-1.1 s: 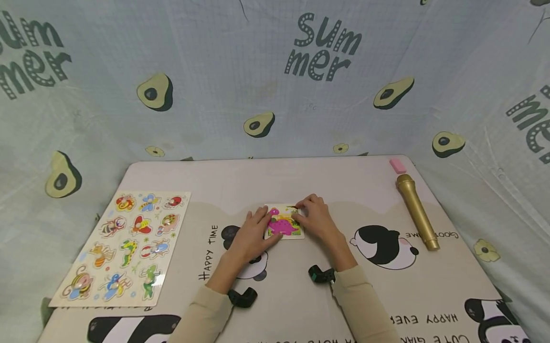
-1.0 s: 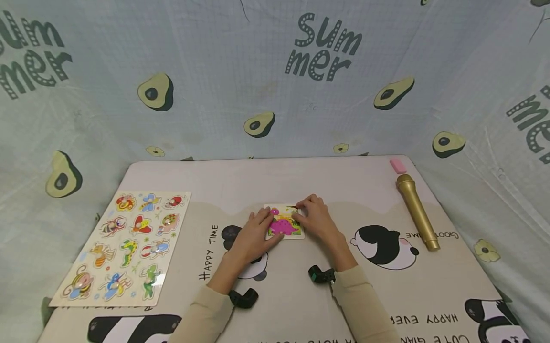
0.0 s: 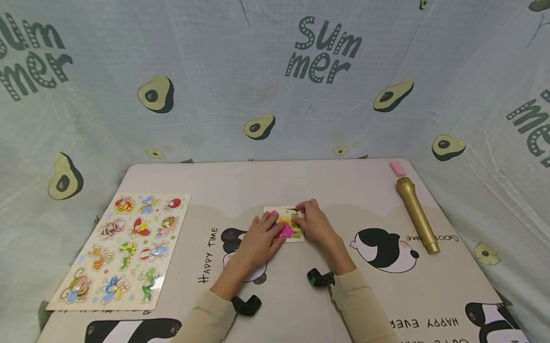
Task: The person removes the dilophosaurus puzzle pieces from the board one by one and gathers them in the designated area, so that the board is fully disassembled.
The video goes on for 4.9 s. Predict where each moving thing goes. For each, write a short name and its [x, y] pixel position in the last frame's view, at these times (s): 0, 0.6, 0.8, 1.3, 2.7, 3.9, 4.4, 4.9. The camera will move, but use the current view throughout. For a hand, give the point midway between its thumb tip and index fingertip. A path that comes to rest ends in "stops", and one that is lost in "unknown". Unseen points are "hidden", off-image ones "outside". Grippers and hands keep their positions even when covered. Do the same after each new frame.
cream and green jigsaw piece: [294, 213] [293, 212] [293, 213] [294, 213] [317, 202] [351, 201] stops
right hand: [291, 214] [292, 213] [292, 212] [291, 211] [318, 199] [353, 200] stops

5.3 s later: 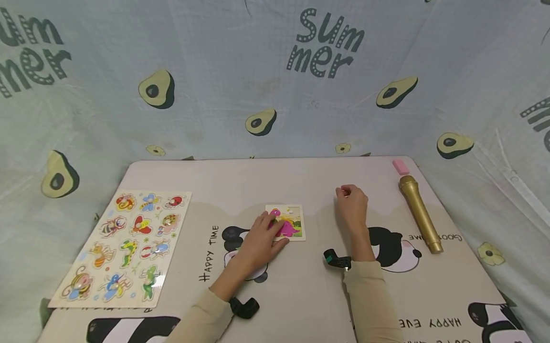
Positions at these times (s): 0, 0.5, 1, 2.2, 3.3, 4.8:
cream jigsaw piece with pink spot: [284, 212] [284, 212] [284, 212] [285, 209] [299, 200] [338, 198]
right hand: [336, 189] [303, 193] [290, 202] [283, 209] [302, 198] [342, 197]

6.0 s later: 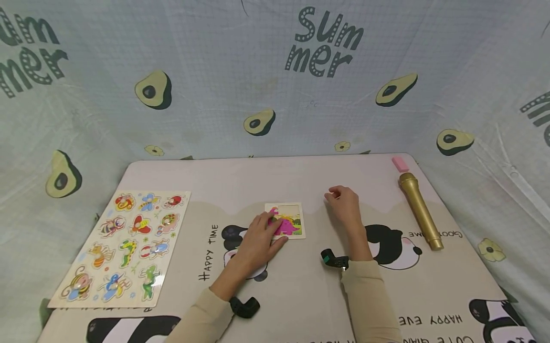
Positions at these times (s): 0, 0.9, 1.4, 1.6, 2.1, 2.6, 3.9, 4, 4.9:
pink dinosaur head jigsaw piece: [272, 210] [272, 210] [272, 210] [272, 210] [273, 211] [272, 210] [272, 211] [272, 211] [289, 201]
right hand: [324, 193] [285, 203] [275, 213] [274, 214] [274, 214] [273, 214] [272, 212] [272, 212] [290, 201]

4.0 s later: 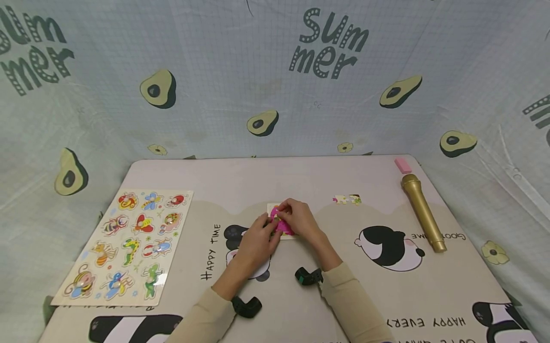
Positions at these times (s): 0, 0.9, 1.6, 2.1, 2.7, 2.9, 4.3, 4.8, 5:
pink dinosaur head jigsaw piece: [275, 211] [292, 201] [319, 196] [327, 200] stops
right hand: [275, 212] [293, 201] [319, 196] [327, 200] [325, 204] [324, 203] [298, 208] [295, 219] [295, 220]

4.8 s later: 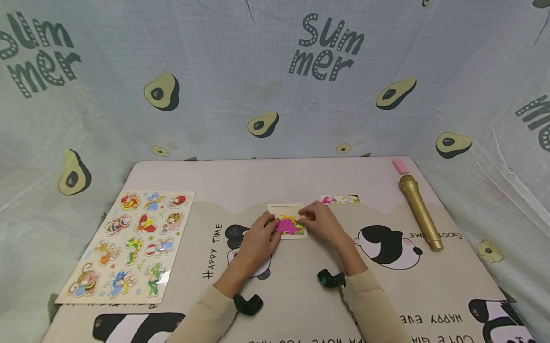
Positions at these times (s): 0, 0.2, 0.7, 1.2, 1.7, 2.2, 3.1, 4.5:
yellow and green jigsaw piece: [297, 221] [297, 221] [297, 221] [297, 221] [297, 220] [298, 220] [315, 211] [357, 210]
left hand: [277, 226] [280, 228] [286, 232] [286, 231] [291, 234] [292, 236] [287, 232] [285, 231]
right hand: [295, 218] [295, 219] [295, 218] [296, 217] [296, 215] [298, 214] [318, 205] [359, 208]

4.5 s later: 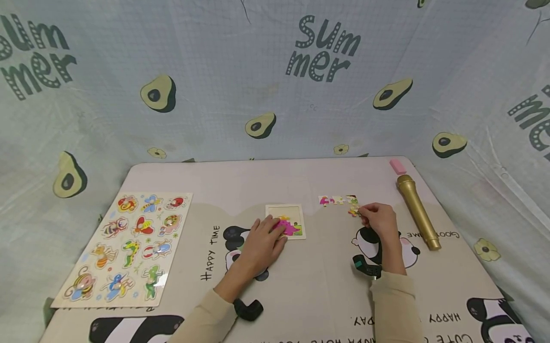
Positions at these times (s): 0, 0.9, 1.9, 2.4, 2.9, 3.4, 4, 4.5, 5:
right hand: [357, 209] [356, 210] [320, 204] [287, 216] [280, 220] [281, 220] [280, 218] [281, 218] [289, 212]

